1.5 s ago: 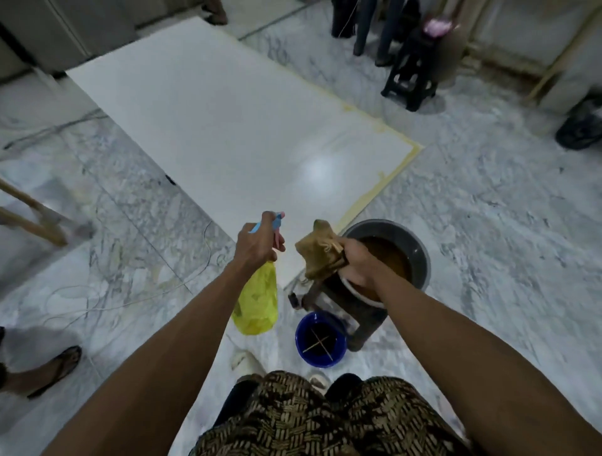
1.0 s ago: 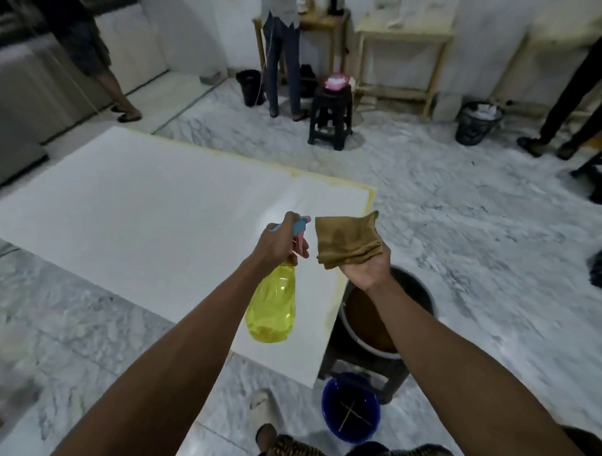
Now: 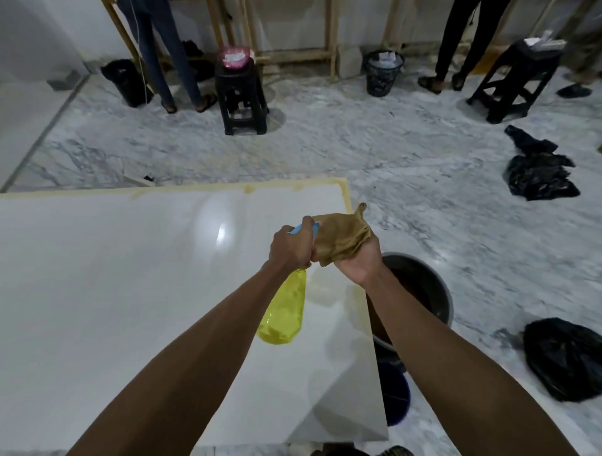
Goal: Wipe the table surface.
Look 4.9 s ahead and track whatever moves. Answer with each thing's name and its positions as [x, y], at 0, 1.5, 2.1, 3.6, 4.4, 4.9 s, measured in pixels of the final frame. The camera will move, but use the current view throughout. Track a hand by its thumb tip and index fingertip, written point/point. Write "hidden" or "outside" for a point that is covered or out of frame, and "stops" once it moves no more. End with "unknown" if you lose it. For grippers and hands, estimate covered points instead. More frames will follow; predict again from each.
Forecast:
yellow spray bottle: [285, 297] [291, 294] [295, 434] outside [339, 338] [334, 246]
brown folded cloth: [340, 236] [342, 237] [356, 331] [413, 438] [386, 279] [355, 180]
left hand: [311, 220]/[309, 241] [311, 231]/[318, 251] [322, 352]/[327, 363] [380, 433]/[374, 444] [378, 259]/[376, 274] [344, 184]/[357, 192]
right hand: [357, 212]/[330, 220] [339, 246]/[344, 229] [351, 348]/[356, 324] [451, 437]/[409, 417] [412, 261]/[379, 268] [361, 177]/[357, 179]

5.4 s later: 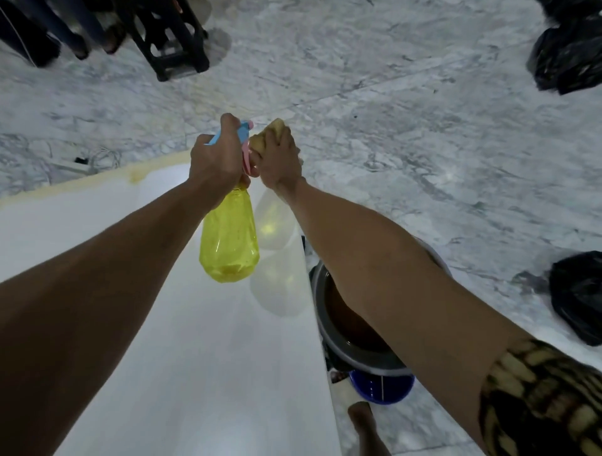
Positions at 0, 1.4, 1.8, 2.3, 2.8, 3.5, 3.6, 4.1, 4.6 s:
yellow spray bottle: [229, 222] outside outside outside outside outside outside outside [357, 39]
brown folded cloth: [270, 141] [303, 328] [317, 419] outside outside outside outside outside outside
left hand: [234, 122]/[245, 145] outside/[305, 453] outside outside outside outside outside outside outside
right hand: [252, 153]/[275, 135] [287, 372]/[295, 325] outside/[312, 408] outside outside outside/[576, 269] outside/[572, 198] outside outside

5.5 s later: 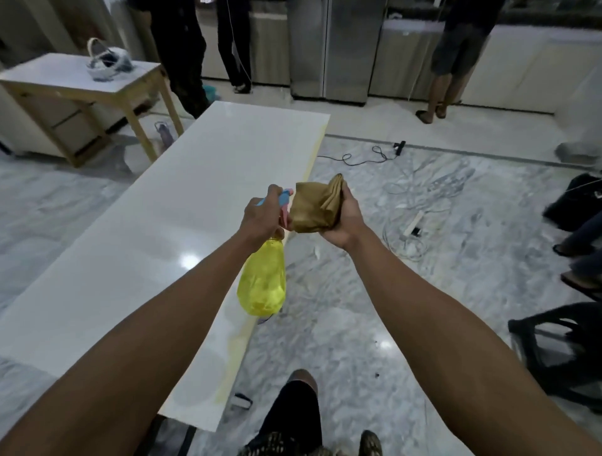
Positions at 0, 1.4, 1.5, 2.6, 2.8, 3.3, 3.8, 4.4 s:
yellow spray bottle: [264, 267] [297, 120] [297, 118] [304, 120] [305, 118] [301, 123] [303, 132] [289, 157]
brown folded cloth: [316, 206] [319, 112] [323, 112] [331, 112] [337, 107] [324, 115] [323, 123] [313, 145]
left hand: [277, 187]/[293, 201] [305, 94]/[311, 104] [305, 95]/[311, 102] [313, 93]/[314, 106] [313, 93]/[315, 103] [306, 103]/[310, 108] [310, 106]/[310, 120] [295, 128]/[296, 140]
right hand: [341, 181]/[310, 193] [327, 103]/[312, 108] [329, 106]/[317, 109] [342, 101]/[328, 108] [344, 96]/[333, 106] [317, 118]/[320, 115] [316, 126]/[317, 122] [307, 151]/[308, 145]

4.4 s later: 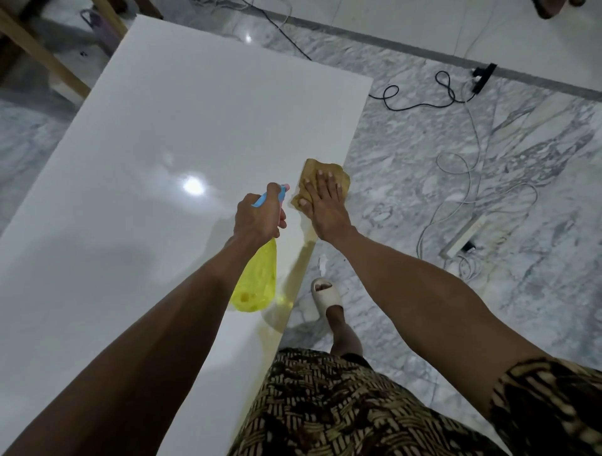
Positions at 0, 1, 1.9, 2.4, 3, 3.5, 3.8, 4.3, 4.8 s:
yellow spray bottle: [257, 265] outside outside outside outside outside outside [269, 429] [318, 247]
brown folded cloth: [322, 184] [244, 391] outside outside outside outside outside [391, 311] [402, 189]
left hand: [274, 186]/[280, 205] outside outside outside outside outside outside [350, 342]/[360, 348] [376, 152]/[365, 183]
right hand: [306, 200]/[310, 179] [223, 421]/[229, 383] outside outside outside outside outside [435, 307]/[377, 285] [461, 163]/[392, 166]

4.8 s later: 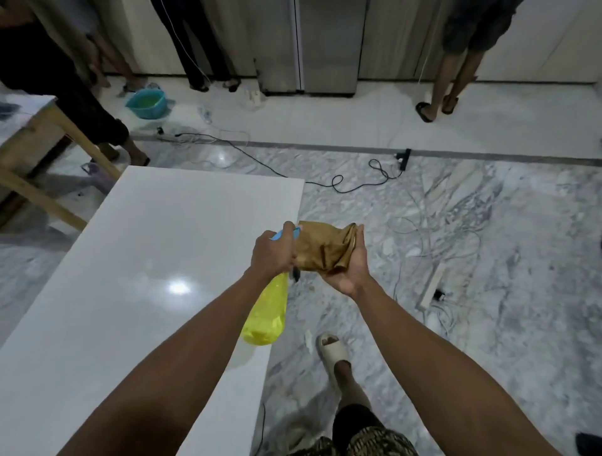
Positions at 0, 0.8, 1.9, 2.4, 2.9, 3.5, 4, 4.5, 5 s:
yellow spray bottle: [268, 299] [259, 208] [260, 231] [258, 269] [230, 401] outside outside outside hidden
brown folded cloth: [325, 247] [295, 188] [290, 204] [286, 241] [267, 332] outside outside outside outside
left hand: [293, 226]/[295, 247] [273, 164]/[276, 178] [273, 183]/[279, 193] [275, 213]/[277, 223] [254, 321]/[250, 322] outside outside outside unknown
right hand: [354, 223]/[315, 233] [283, 187]/[290, 184] [279, 206]/[284, 200] [267, 244]/[273, 237] [239, 346]/[250, 327] outside outside outside outside

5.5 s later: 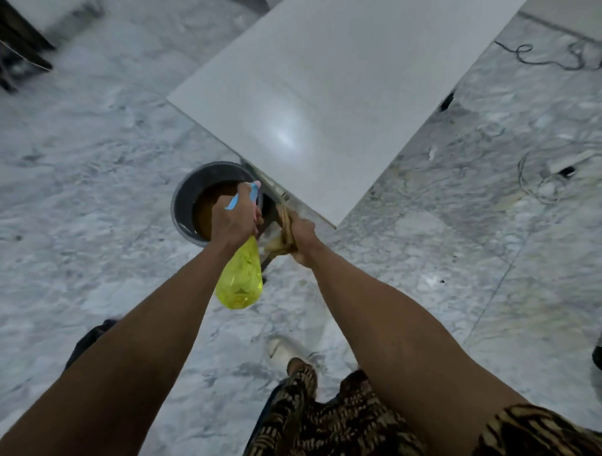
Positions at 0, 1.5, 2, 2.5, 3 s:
yellow spray bottle: [241, 263] outside [59, 33] outside outside
brown folded cloth: [280, 232] [85, 97] [149, 53] [190, 61] [218, 88]
left hand: [240, 184]/[257, 215] outside outside/[86, 6] outside outside
right hand: [280, 203]/[278, 224] [86, 90]/[89, 90] [154, 49]/[158, 50] [185, 61]/[191, 68] [202, 86]/[225, 82]

